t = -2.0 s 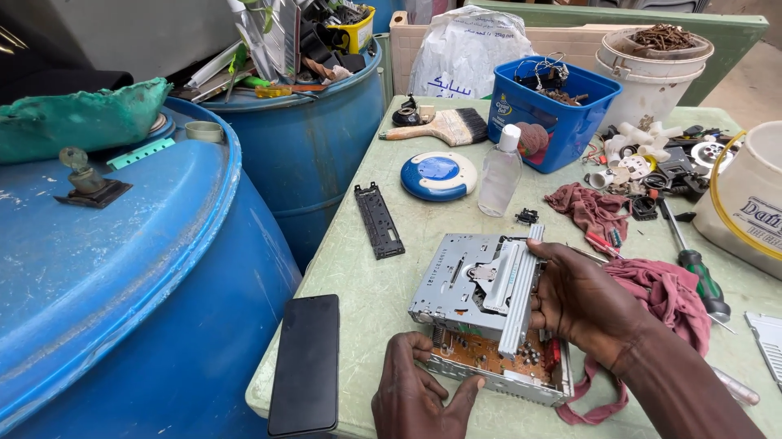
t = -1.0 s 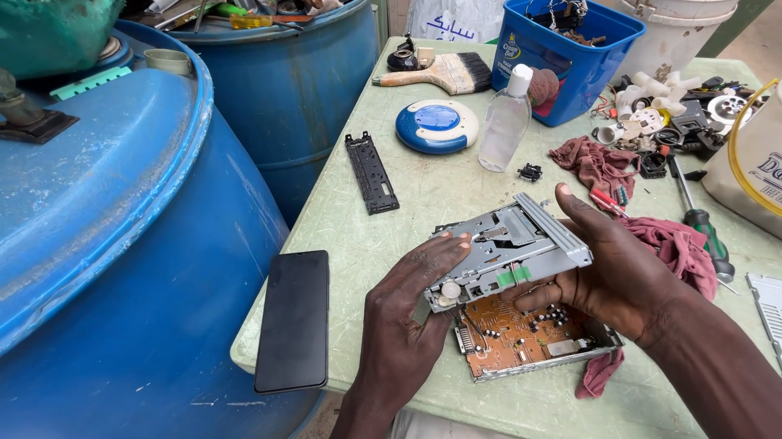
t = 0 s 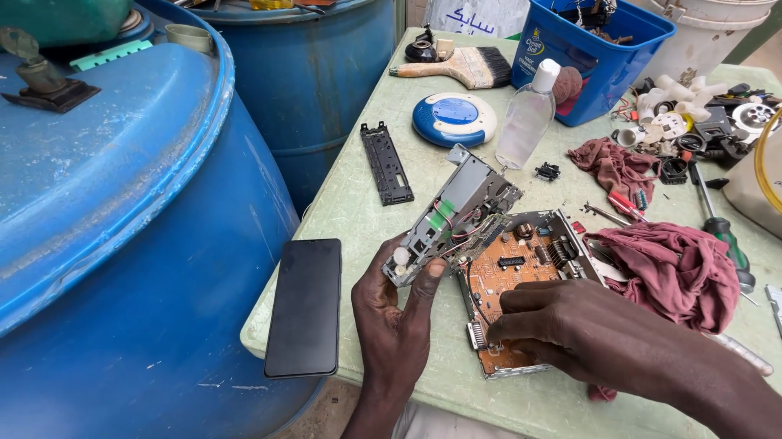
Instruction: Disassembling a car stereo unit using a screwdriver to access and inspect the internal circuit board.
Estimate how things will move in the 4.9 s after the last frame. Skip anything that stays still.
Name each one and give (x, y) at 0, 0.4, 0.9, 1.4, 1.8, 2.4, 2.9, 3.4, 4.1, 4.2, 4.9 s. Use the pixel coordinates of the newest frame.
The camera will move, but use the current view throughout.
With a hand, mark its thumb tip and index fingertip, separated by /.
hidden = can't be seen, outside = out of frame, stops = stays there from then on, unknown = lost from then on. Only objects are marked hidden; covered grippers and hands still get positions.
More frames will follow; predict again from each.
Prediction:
silver CD drive mechanism with green circuit board: (455, 217) (448, 222) (454, 227) (459, 226) (458, 225) (421, 225) (390, 244) (397, 245) (406, 226) stops
car stereo chassis with orange circuit board: (528, 287) (522, 286) (524, 284) (526, 281) (529, 282) (521, 280) (513, 291) (514, 288) (521, 253) (520, 253) (540, 251)
left hand: (438, 263)/(423, 236) (435, 264)/(425, 241) (440, 270)/(429, 239) (444, 269)/(429, 238) (443, 269)/(431, 238) (406, 261)/(399, 241) (362, 263)/(350, 247) (372, 264)/(345, 247) (401, 255)/(348, 226) (405, 257)/(348, 228) (412, 270)/(350, 232)
right hand: (500, 347)/(494, 349) (517, 339)/(496, 342) (495, 355)/(508, 346) (507, 346)/(515, 354) (504, 353)/(519, 353) (496, 344)/(515, 348) (525, 359)/(508, 346) (552, 356)/(534, 353) (542, 319)/(532, 317) (543, 317)/(535, 319) (643, 271)/(630, 246)

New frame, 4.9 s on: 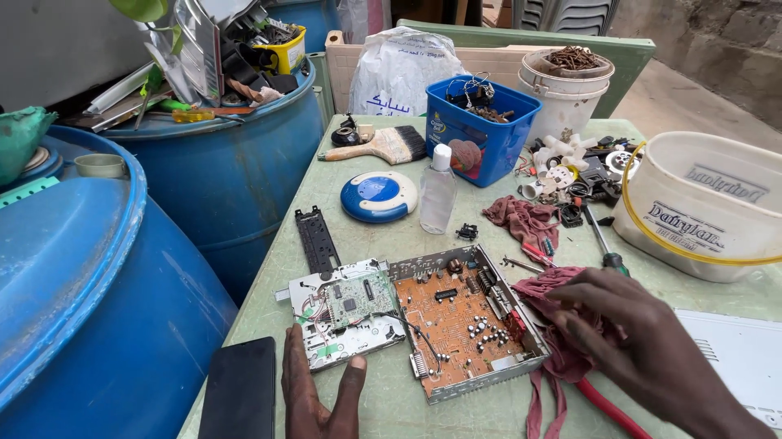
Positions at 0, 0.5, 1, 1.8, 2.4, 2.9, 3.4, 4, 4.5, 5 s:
large maroon rag: (562, 320) (574, 319) (669, 305) (636, 147) (582, 226) stops
clear-handled screwdriver: (653, 383) (653, 383) (653, 383) (653, 383) (611, 356) (666, 347) (606, 331) (589, 345) (572, 396) (573, 405)
left hand: (358, 356)/(293, 326) (404, 363)/(347, 308) (462, 365)/(456, 318) (517, 375)/(530, 334) (433, 365)/(454, 363) (445, 369)/(455, 373) (444, 365)/(450, 372) stops
right hand: (558, 323)/(545, 300) (578, 327)/(566, 297) (703, 282)/(679, 251) (633, 179)/(633, 160) (621, 361)/(619, 363) (650, 351)/(664, 334) (581, 341)/(570, 334) (509, 354)/(500, 371) (490, 384)/(491, 400) (491, 388)/(488, 402)

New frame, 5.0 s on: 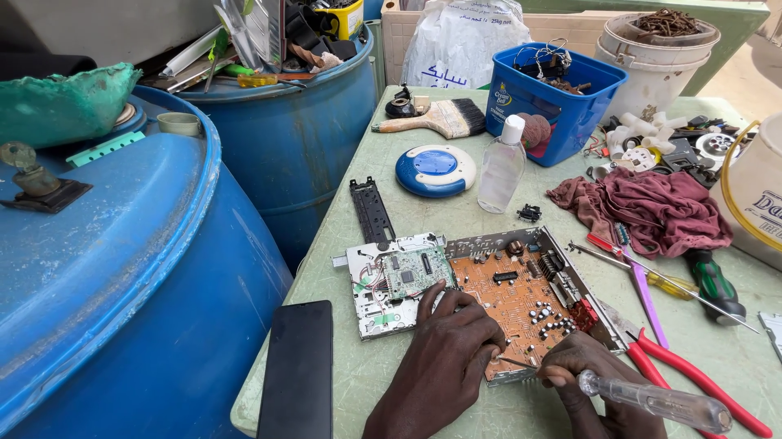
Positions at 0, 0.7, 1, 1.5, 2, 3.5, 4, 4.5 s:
silver CD drive mechanism with green circuit board: (398, 283) (398, 283) (398, 283) (398, 283) (398, 283) (398, 283) (398, 283) (415, 286)
clear-handled screwdriver: (657, 400) (655, 400) (660, 393) (661, 393) (664, 398) (552, 245) (545, 214) (600, 258)
right hand: (552, 372)/(545, 387) (551, 371)/(543, 387) (555, 367)/(544, 384) (557, 366)/(546, 382) (555, 371)/(541, 379) (561, 282)/(574, 292) (559, 259)/(569, 243) (622, 304)/(622, 297)

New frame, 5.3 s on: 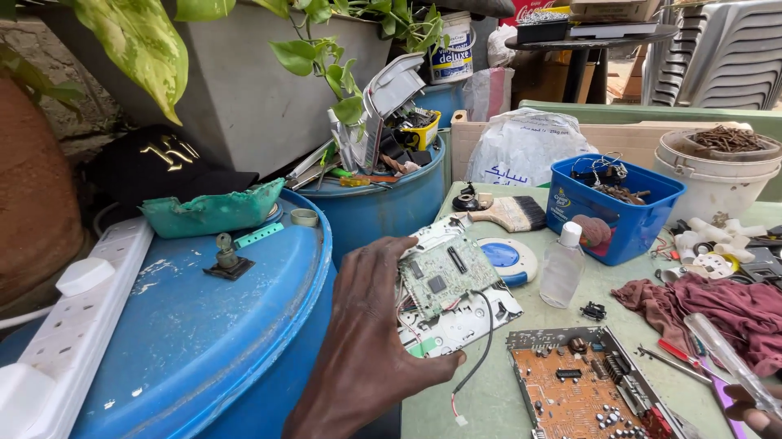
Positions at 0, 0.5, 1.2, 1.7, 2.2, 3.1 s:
silver CD drive mechanism with green circuit board: (450, 287) (452, 230) (414, 268) (423, 290) (427, 289) (437, 260)
clear-handled screwdriver: (723, 351) (717, 347) (486, 301) (482, 326) stops
round blue and white portable CD player: (507, 260) (507, 260) (507, 260) (478, 254) (463, 220) (489, 183)
left hand: (464, 356)/(419, 246) (466, 275)/(424, 201) (440, 299)/(386, 249) (393, 288)/(394, 278) (395, 287)/(397, 278) (432, 266)/(413, 245)
right hand: (723, 409)/(713, 388) (729, 402)/(716, 385) (515, 306)/(521, 307) (474, 292)/(466, 243) (475, 224)/(470, 230) (501, 196)/(499, 191)

